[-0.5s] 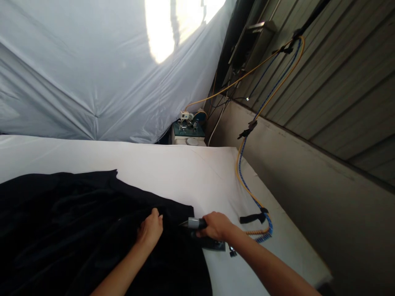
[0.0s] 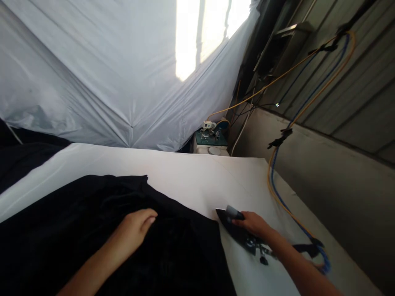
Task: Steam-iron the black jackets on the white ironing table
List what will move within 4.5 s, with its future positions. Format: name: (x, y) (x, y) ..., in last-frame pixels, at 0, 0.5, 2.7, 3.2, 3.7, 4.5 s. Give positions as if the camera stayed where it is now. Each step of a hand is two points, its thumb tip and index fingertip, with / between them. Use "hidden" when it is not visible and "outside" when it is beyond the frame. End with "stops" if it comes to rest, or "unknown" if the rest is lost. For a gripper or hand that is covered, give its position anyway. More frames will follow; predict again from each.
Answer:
black steam iron with hoses: (238, 229) (239, 219) (211, 205) (190, 210) (181, 201) (152, 186)
black jacket: (117, 243) (121, 220) (133, 218) (125, 219) (125, 218) (113, 215)
left hand: (152, 219)/(158, 219) (137, 177)/(134, 171) (129, 176)/(128, 182) (128, 177)/(128, 182) stops
right hand: (235, 220)/(238, 222) (224, 232)/(222, 243) (204, 199)/(208, 200) (181, 208)/(185, 207) (173, 199)/(179, 197) (142, 186)/(149, 183)

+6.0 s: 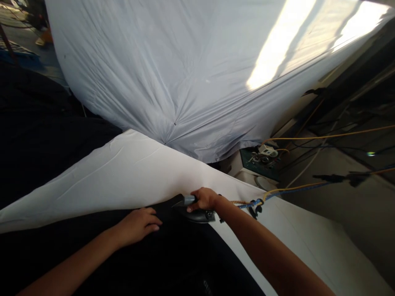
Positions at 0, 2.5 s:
black steam iron with hoses: (194, 209) (208, 225)
left hand: (158, 226)/(163, 226) (108, 205)/(112, 203)
right hand: (189, 212)/(191, 203) (203, 231)/(204, 218)

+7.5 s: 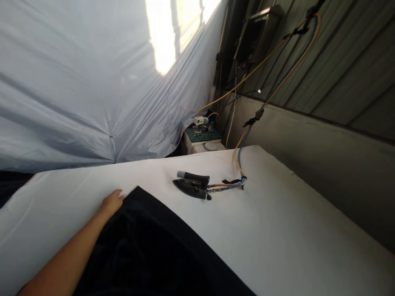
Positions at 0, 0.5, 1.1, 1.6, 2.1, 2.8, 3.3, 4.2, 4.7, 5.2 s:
black steam iron with hoses: (192, 185) (192, 185) (192, 185) (192, 185) (192, 185) (190, 188) (213, 252) (204, 236) (184, 209) (181, 201)
black jacket: (151, 255) (145, 245) (149, 241) (128, 275) (128, 275) (128, 275) (128, 275) (109, 295) (130, 256) (132, 248)
left hand: (125, 199)/(122, 198) (149, 175)/(146, 175) (192, 251)/(196, 234) outside/(211, 256) outside/(196, 258) outside/(191, 261) outside/(190, 263) (164, 284)/(163, 276) (114, 207)/(114, 211) (127, 193)/(112, 198)

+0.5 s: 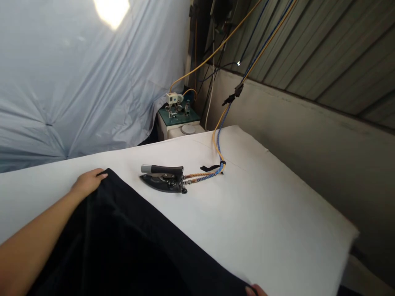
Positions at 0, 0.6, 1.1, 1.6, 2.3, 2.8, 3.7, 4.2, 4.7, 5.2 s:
black steam iron with hoses: (162, 178) (162, 178) (162, 178) (162, 178) (163, 183) (191, 254) (181, 237) (156, 209) (152, 200) (136, 192)
black jacket: (117, 251) (113, 256) outside outside outside outside outside (88, 278) (93, 266) (95, 258)
left hand: (105, 174)/(103, 175) (165, 261)/(172, 236) outside/(189, 259) outside/(171, 267) outside/(166, 269) outside/(164, 273) outside (45, 230)/(47, 234) (69, 204)/(49, 214) (59, 204)/(61, 211)

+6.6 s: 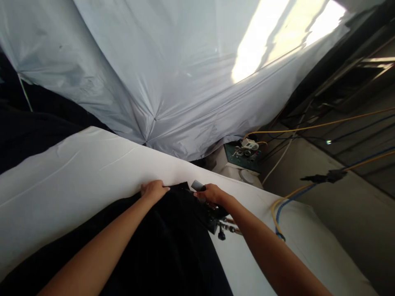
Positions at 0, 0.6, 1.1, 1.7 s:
black steam iron with hoses: (206, 207) (192, 201) (193, 200) (201, 201)
left hand: (168, 186)/(162, 189) (162, 188)/(160, 191) (154, 192)/(151, 196) (154, 192)/(151, 198)
right hand: (195, 194)/(201, 198) (180, 192)/(189, 191) (182, 189)/(191, 188) (191, 187)/(199, 191)

